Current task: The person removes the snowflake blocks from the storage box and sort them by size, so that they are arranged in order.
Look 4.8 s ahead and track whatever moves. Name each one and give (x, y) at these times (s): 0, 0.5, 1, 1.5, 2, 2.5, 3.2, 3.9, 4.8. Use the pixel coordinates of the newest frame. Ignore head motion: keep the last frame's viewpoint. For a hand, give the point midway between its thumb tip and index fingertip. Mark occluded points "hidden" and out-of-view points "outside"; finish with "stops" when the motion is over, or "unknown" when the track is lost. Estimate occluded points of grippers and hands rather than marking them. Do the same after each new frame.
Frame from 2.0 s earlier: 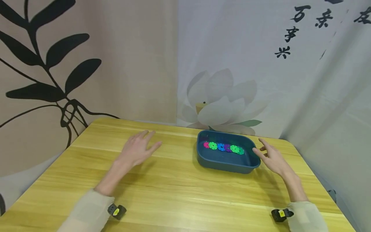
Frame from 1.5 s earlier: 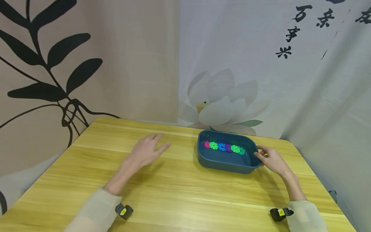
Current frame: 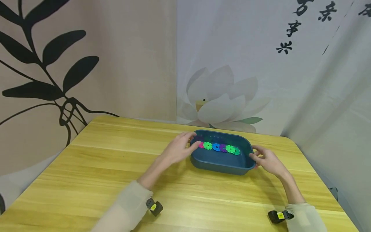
small light green snowflake block: (208, 146) (208, 146) (207, 145) (208, 147) (210, 148) (211, 150) (212, 147) (212, 141) (197, 131)
left hand: (195, 139) (201, 141) (207, 142) (207, 139) (205, 141) (206, 147) (207, 146) (207, 140) (192, 128)

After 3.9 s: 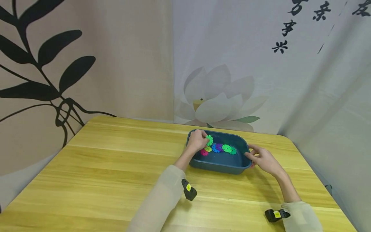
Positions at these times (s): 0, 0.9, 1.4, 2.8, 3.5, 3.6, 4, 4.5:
small light green snowflake block: (209, 140) (194, 130) (181, 132) (179, 145) stops
left hand: (204, 139) (189, 128) (177, 130) (175, 143) (174, 137) (175, 135) (183, 131) (198, 134)

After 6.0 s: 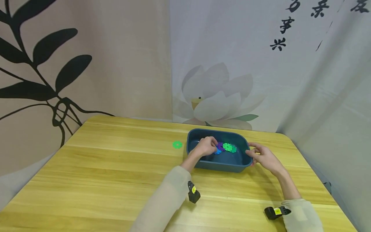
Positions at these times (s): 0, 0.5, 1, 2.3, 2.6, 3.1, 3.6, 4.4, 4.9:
blue snowflake block: (218, 150) (217, 152) (216, 148) (202, 130) (191, 130) (173, 133) (166, 141) stops
left hand: (213, 147) (213, 152) (212, 147) (198, 128) (187, 127) (171, 131) (163, 138) (162, 140) (165, 135)

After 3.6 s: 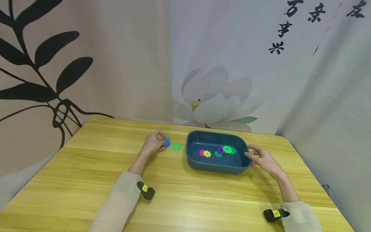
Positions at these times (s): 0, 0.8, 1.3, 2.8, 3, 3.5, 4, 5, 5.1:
left hand: (162, 140) (162, 142) (164, 137) (216, 145) (220, 147) (220, 151) (216, 153) (218, 143) (218, 142)

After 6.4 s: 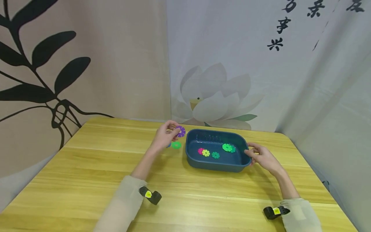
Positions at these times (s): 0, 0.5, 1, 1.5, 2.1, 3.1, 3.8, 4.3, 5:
purple snowflake block: (180, 131) (163, 135) (154, 141) stops
left hand: (176, 128) (159, 132) (151, 138) (151, 140) (151, 139) (180, 140) (203, 137) (215, 141) (223, 144)

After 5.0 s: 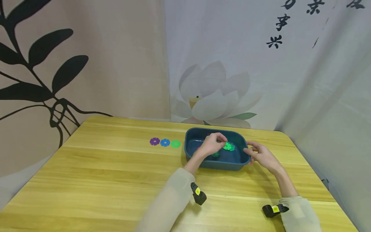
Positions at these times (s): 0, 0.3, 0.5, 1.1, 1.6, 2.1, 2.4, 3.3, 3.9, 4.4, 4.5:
large light green snowflake block: (227, 146) (227, 146) (228, 147) (224, 153) (223, 154) (224, 144) (224, 139) (198, 131) (181, 131) (163, 132) (159, 132)
left hand: (222, 142) (225, 145) (224, 146) (221, 153) (220, 153) (221, 142) (221, 137) (195, 128) (178, 129) (161, 129) (156, 130)

